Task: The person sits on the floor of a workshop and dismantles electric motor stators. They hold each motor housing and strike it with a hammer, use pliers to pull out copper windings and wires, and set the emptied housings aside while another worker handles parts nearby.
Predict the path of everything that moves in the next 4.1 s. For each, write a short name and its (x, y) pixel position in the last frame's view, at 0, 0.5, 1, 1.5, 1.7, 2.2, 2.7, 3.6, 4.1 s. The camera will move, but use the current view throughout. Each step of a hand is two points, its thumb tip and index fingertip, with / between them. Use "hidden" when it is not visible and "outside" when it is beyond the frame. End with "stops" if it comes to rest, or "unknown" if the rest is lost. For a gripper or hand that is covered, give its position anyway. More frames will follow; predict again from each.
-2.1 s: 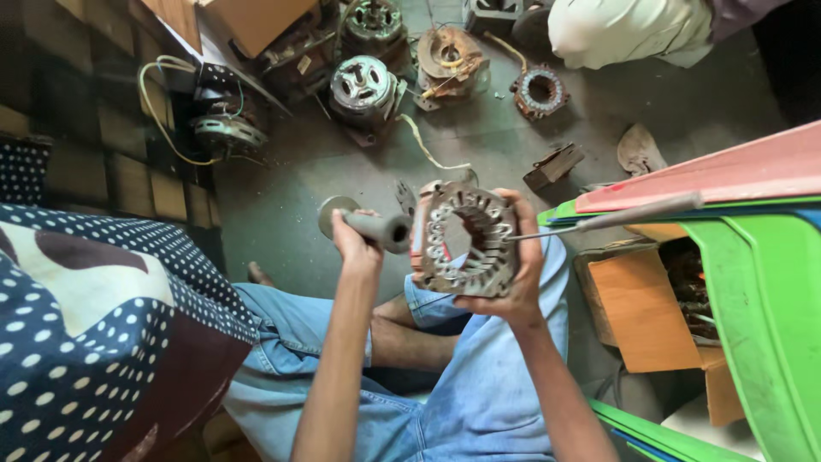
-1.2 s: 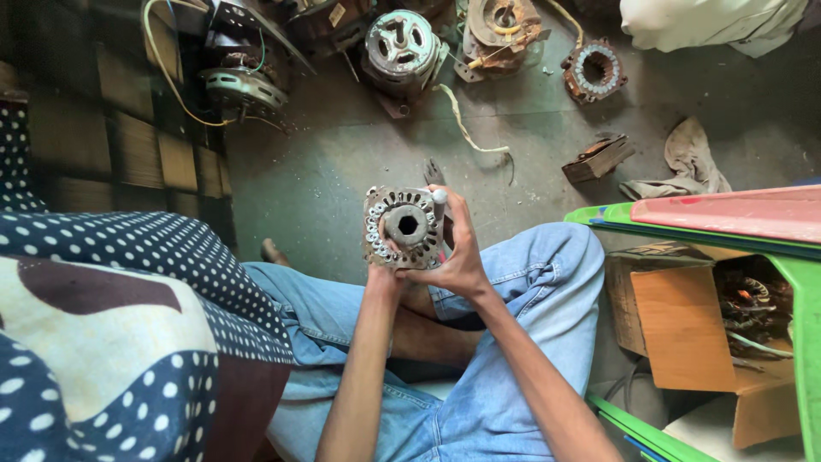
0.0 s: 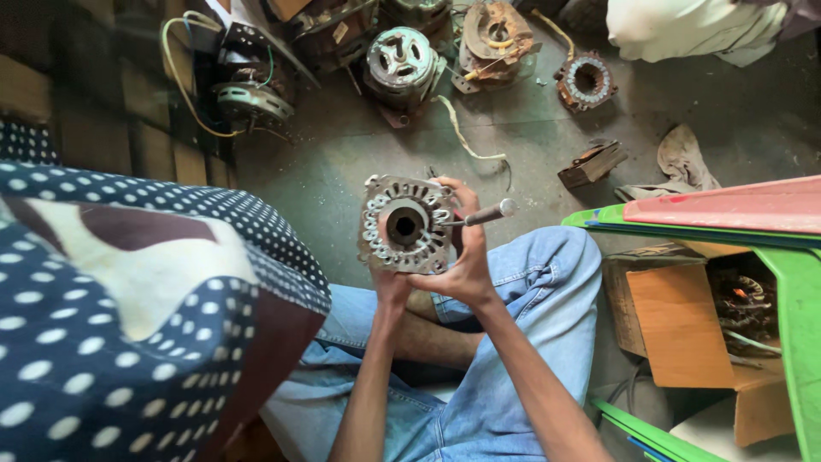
square slotted stator: (405, 225) (399, 226) (409, 236) (399, 231) (400, 231) (401, 233) (410, 224) (414, 220) (424, 228)
thin metal punch: (480, 216) (462, 208) (511, 226) (454, 238) (423, 264) (385, 289) (403, 290) (426, 283) (432, 284)
left hand: (413, 246)/(391, 216) (421, 244)/(392, 216) (420, 253)/(395, 218) (414, 242)/(396, 211) (345, 226)/(368, 207) (371, 232)/(383, 196) (373, 224)/(379, 201) (384, 226)/(380, 194) (480, 279)/(419, 193)
right hand: (402, 274)/(439, 180) (402, 274)/(435, 179) (414, 288)/(453, 188) (409, 278)/(448, 189) (414, 275)/(450, 188) (417, 275)/(442, 200) (412, 272)/(443, 201) (414, 274)/(449, 193) (446, 284)/(472, 180)

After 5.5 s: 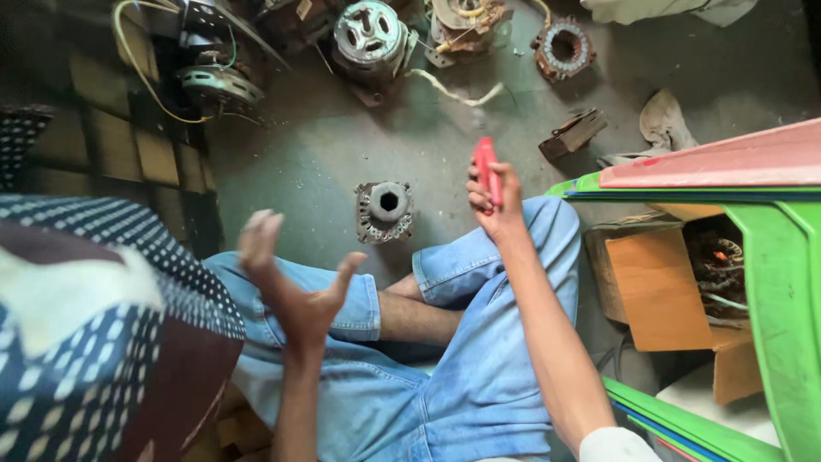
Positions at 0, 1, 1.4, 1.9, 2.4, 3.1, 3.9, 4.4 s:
square slotted stator: (384, 216) (384, 216) (384, 216) (384, 216) (384, 216) (425, 212) (339, 301) (297, 286)
thin metal punch: hidden (417, 202) hidden hidden hidden hidden (288, 342) hidden
red-handled pliers: (486, 160) (466, 190) (477, 192) (469, 176) (451, 179) (467, 194) (410, 266) (440, 255)
left hand: (363, 252)/(277, 217) (425, 208)/(409, 190) (404, 218)/(417, 205) (409, 211)/(414, 202) (429, 184)/(423, 185) (457, 179)/(446, 176) (330, 307)/(326, 264) (260, 237)/(310, 248)
right hand: (489, 161)/(474, 160) (450, 194)/(447, 189) (461, 192)/(463, 196) (460, 207)/(463, 183) (447, 213)/(451, 190) (442, 231)/(455, 211) (391, 330)/(419, 270) (429, 273)/(436, 247)

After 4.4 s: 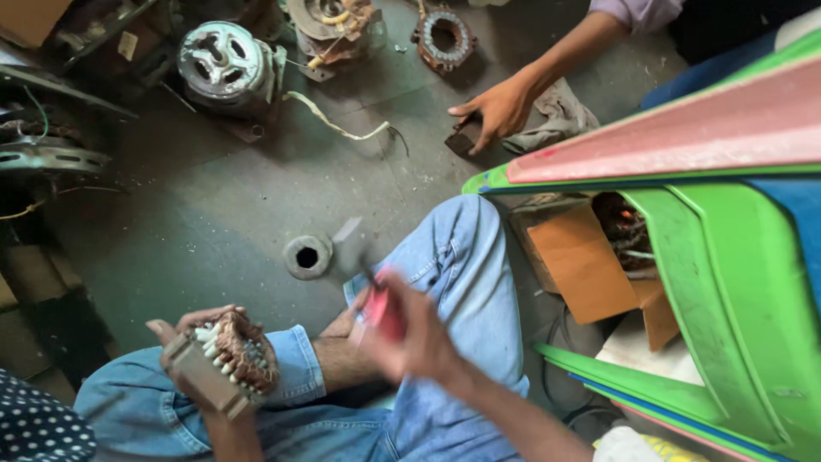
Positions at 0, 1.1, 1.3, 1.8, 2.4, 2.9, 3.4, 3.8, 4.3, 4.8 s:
square slotted stator: (221, 363) (253, 319) (266, 313) (280, 324) (293, 335) (311, 317) (315, 253) (317, 260) (318, 269) (320, 261)
flanged metal pipe: (318, 254) (410, 145) (429, 139) stops
thin metal punch: hidden (154, 336) (163, 333) (177, 298) (192, 300) (126, 277) (157, 288) (202, 297) (186, 311) (191, 302)
red-handled pliers: (372, 293) (443, 156) (437, 143) stops
left hand: (152, 333)/(222, 322) (184, 282)/(248, 285) (192, 282)/(248, 281) (238, 267)/(276, 284) (175, 294)/(224, 307) (131, 284)/(166, 285) (127, 266)/(174, 284) (152, 271)/(180, 278) (151, 277)/(183, 294) (165, 267)/(191, 294)
right hand: (361, 331)/(362, 299) (383, 147)/(393, 134) (373, 171)/(412, 139) (277, 390)/(255, 280) (283, 396)/(283, 284) (297, 359)/(305, 279) (300, 292)/(295, 232) (313, 297)/(311, 223) (322, 308)/(323, 241) (319, 303)/(325, 226)

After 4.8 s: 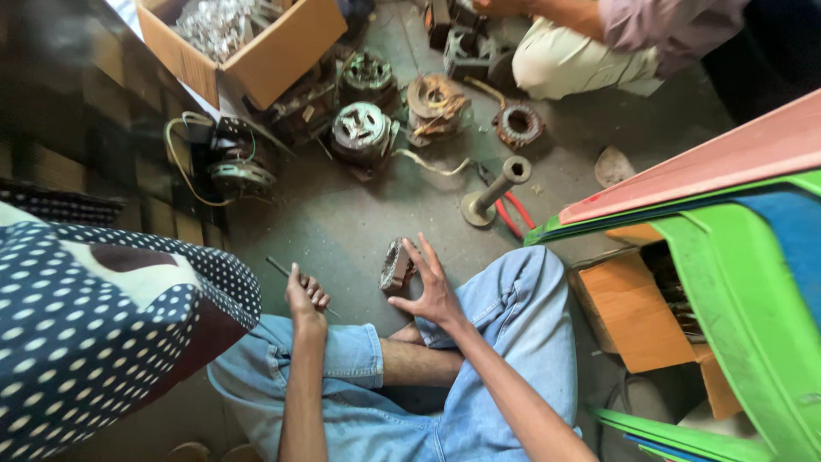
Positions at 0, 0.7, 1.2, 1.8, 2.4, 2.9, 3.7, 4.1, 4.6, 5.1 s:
square slotted stator: (396, 268) (399, 262) (399, 256) (426, 256) (453, 250) (380, 273) (390, 249) (365, 257) (370, 259) (380, 273)
thin metal punch: (299, 284) (326, 162) (354, 95) (361, 168) (336, 262) (302, 258) (318, 253) (318, 251) (320, 253) (325, 244)
silver motor with white cable: (361, 132) (361, 132) (369, 123) (375, 189) (383, 277) (368, 271) (374, 276) stops
left hand: (290, 254)/(301, 277) (351, 161)/(333, 186) (395, 132)/(346, 103) (397, 201)/(356, 169) (367, 266)/(337, 259) (299, 260)/(327, 259) (314, 252)/(341, 259) (312, 252)/(339, 260) (341, 247)/(335, 262) (364, 255)/(340, 256)
right hand: (390, 302)/(406, 238) (384, 293)/(411, 229) (384, 288)/(408, 224) (410, 280)/(436, 227) (449, 285)/(483, 226) (368, 309)/(410, 247) (382, 284)/(405, 219) (362, 293)/(375, 220) (360, 296)/(373, 221) (371, 306)/(397, 242)

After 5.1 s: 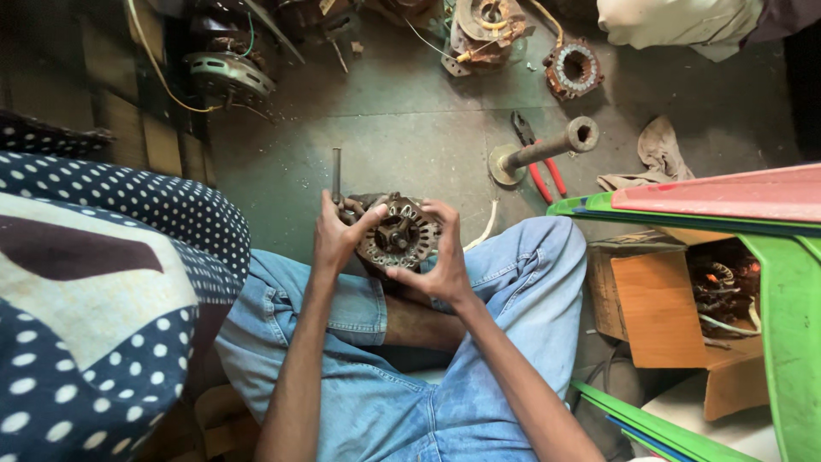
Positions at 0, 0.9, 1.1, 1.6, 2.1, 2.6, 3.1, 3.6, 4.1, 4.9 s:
thin metal punch: (336, 187) (326, 191) (318, 191) (318, 188) (321, 195) (326, 194) (333, 214) (341, 229) (335, 203) (327, 216)
round rusty stator with yellow wire: (573, 69) (573, 69) (573, 69) (573, 69) (571, 63) (545, 82) (410, 160) (402, 171) (387, 168) (390, 168)
left hand: (381, 209)/(351, 202) (374, 217)/(338, 202) (369, 216)/(326, 200) (374, 216)/(333, 203) (370, 231)/(338, 206) (370, 236)/(344, 205) (372, 242)/(353, 215) (375, 249)/(358, 220) (378, 236)/(355, 209) (350, 221)/(341, 221)
right hand: (386, 272)/(427, 203) (380, 250)/(426, 202) (381, 250)/(425, 205) (461, 166)/(455, 146) (536, 66)/(585, 39) (532, 77)/(542, 87) (416, 176)/(413, 162) (410, 161)/(413, 135) (386, 161)/(385, 134) (528, 163)/(555, 129)

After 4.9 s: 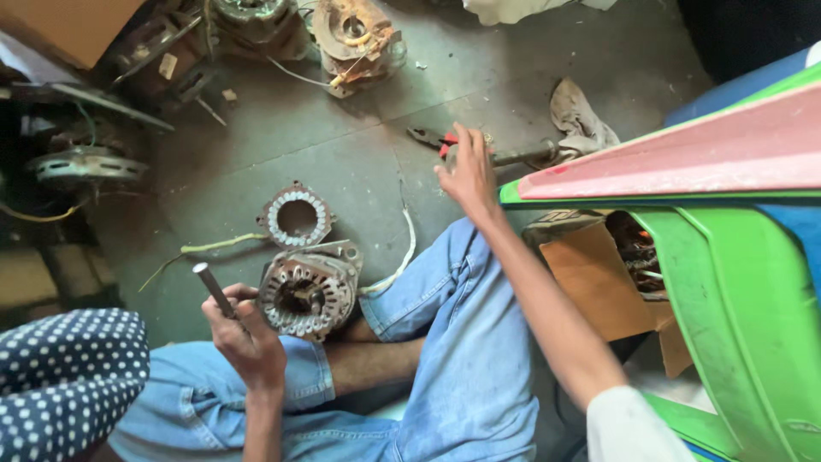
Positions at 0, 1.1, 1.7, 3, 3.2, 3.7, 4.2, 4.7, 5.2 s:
thin metal punch: (219, 296) (177, 365) (235, 308) (266, 254) (276, 263) (287, 250) (289, 254) (290, 258) (283, 250)
red-handled pliers: (443, 140) (402, 131) (453, 329) (318, 278) (278, 303) (288, 270) (310, 307) (299, 291) (325, 269)
left hand: (244, 297)/(243, 294) (203, 329)/(215, 333) (248, 282)/(255, 302) (307, 246)/(272, 275) (310, 257)/(291, 270) (315, 246)/(295, 267) (314, 253)/(305, 253) (320, 252)/(301, 263) (317, 241)/(292, 264)
right hand: (438, 166)/(453, 126) (383, 121)/(383, 113) (462, 336)/(421, 304) (320, 343)/(307, 309) (337, 341)/(310, 311) (331, 354)/(329, 318) (332, 341)/(320, 303) (315, 321)/(306, 303) (335, 329)/(338, 293)

